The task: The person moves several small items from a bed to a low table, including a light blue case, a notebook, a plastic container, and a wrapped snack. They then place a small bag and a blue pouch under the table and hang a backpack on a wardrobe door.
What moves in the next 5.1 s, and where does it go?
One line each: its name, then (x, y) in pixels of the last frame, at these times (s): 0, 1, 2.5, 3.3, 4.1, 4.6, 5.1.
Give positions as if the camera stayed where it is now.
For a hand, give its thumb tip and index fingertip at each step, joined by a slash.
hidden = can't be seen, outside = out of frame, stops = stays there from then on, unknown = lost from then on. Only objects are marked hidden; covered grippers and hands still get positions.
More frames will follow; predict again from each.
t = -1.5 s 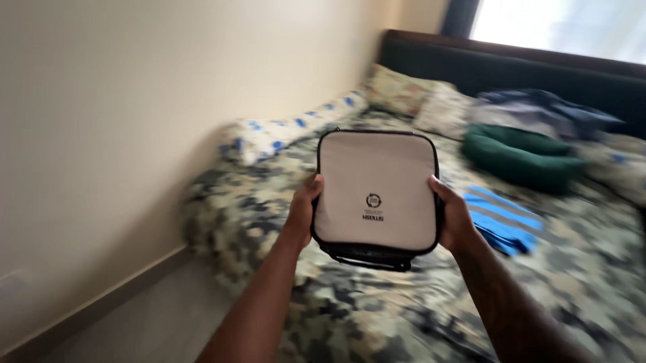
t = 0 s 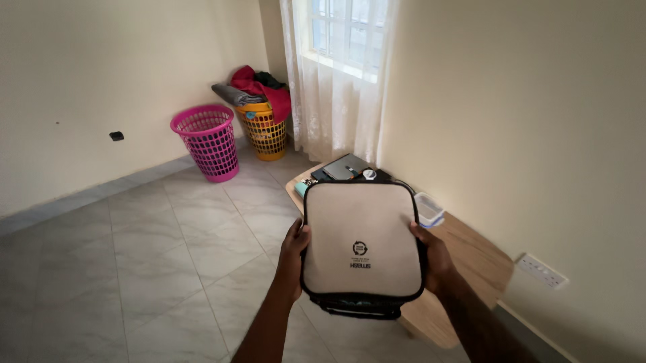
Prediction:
beige lunch bag with black trim: (362, 246) (329, 230) (336, 290) (353, 272) (353, 263) (351, 262) (355, 258)
left hand: (309, 226)/(305, 220) (311, 226)/(311, 218) (320, 283)/(321, 271) (341, 258)/(341, 253) (345, 254)/(344, 244) (341, 256)/(341, 245) (342, 257)/(346, 250)
right hand: (414, 225)/(398, 232) (361, 229)/(358, 231) (360, 293)/(359, 293) (373, 278)/(374, 275) (365, 267)/(370, 266) (368, 267)/(376, 267) (374, 274)/(375, 274)

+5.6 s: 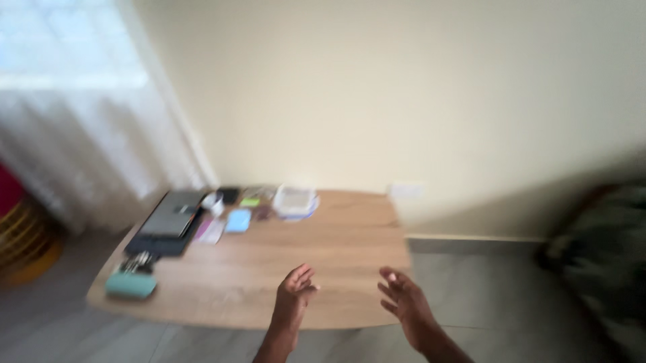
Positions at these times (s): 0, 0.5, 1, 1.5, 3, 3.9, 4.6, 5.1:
left hand: (314, 289)/(306, 268) outside unknown

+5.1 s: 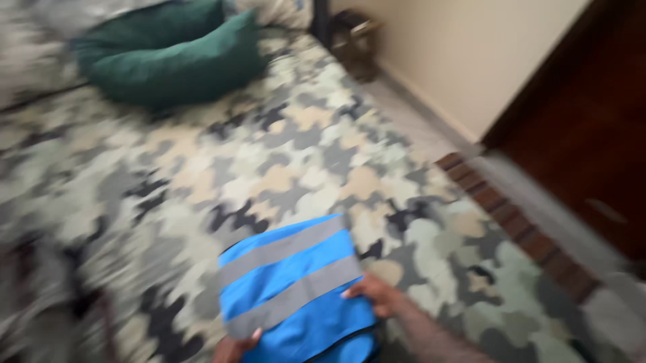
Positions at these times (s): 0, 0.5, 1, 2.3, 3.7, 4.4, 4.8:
folded blue vest with grey stripes: (298, 292) (297, 336) (295, 320) outside hidden hidden hidden
left hand: (262, 323)/(260, 320) outside/(244, 350) (236, 335)/(230, 328) unknown
right hand: (347, 297)/(338, 288) (346, 308)/(339, 292) (327, 272)/(325, 260) outside/(151, 334) unknown

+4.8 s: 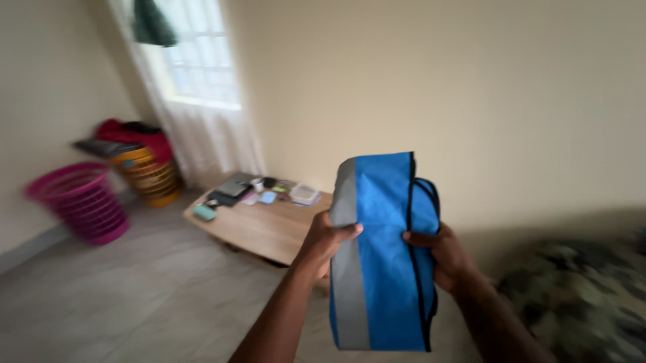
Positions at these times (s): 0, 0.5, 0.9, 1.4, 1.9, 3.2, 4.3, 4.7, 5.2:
folded blue vest with grey stripes: (384, 252) (270, 256) (215, 212) (204, 162) (209, 161) (216, 150) (248, 217) (249, 237) (258, 270)
left hand: (361, 228)/(359, 220) (251, 253)/(250, 238) (206, 210)/(204, 208) (194, 166)/(192, 158) (196, 143)/(197, 141) (197, 162)/(209, 161) (249, 225)/(247, 219) (249, 245)/(248, 238) (256, 277)/(259, 272)
right hand: (404, 236)/(397, 222) (285, 228)/(311, 207) (234, 212)/(235, 171) (224, 162)/(223, 131) (231, 149)/(235, 140) (230, 165)/(232, 161) (263, 215)/(264, 212) (267, 233)/(268, 231) (271, 244)/(269, 239)

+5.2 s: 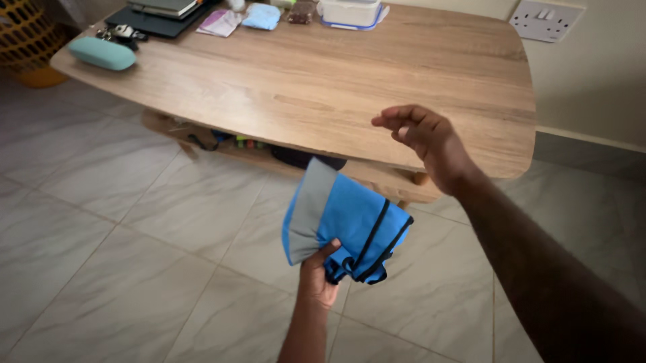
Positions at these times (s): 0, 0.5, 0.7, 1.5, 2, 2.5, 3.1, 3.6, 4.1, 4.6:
folded blue vest with grey stripes: (345, 222) (351, 200) (354, 205) (371, 171) (372, 187) (376, 184) (368, 174) (397, 131) hidden hidden
left hand: (338, 240)/(333, 219) (355, 209)/(346, 195) (354, 205)/(350, 191) (361, 160)/(342, 143) (359, 176)/(358, 154) (366, 184)/(368, 165) (357, 190)/(365, 166) (412, 159)/(409, 133) unknown
right hand: (400, 129)/(385, 114) (382, 211)/(372, 198) (379, 195)/(385, 183) (376, 179)/(390, 162) (381, 201)/(388, 180) (378, 202)/(378, 179) (370, 197)/(382, 168) (422, 195)/(434, 164) unknown

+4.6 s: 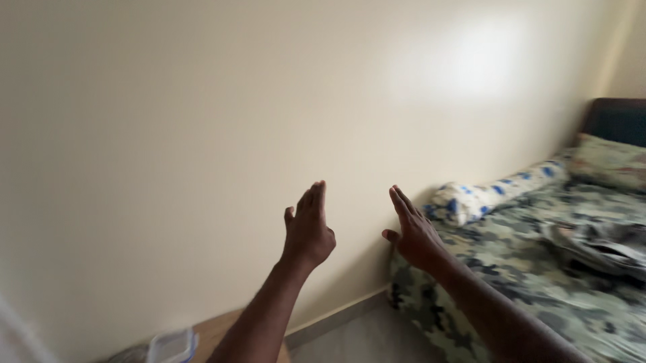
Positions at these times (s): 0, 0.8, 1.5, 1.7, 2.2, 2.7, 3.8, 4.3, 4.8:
grey backpack with maroon straps: (601, 247) (601, 247) (601, 247) (601, 247) (601, 247) (601, 247) (581, 218) (608, 220) (607, 241)
left hand: (318, 225)/(318, 184) (501, 185)/(501, 152) (560, 173)/(567, 155) (559, 182)/(563, 165) (547, 210)/(556, 199) (541, 239)/(545, 237) (571, 173)/(572, 171) (609, 152)/(621, 152) (609, 189)/(614, 183)
right hand: (383, 234)/(393, 189) (595, 187)/(613, 147) (630, 174)/outside (620, 183)/(639, 167) (584, 200)/(600, 186) (563, 232)/(565, 227) (584, 183)/(592, 178) (619, 185)/(618, 189) (580, 204)/(586, 210)

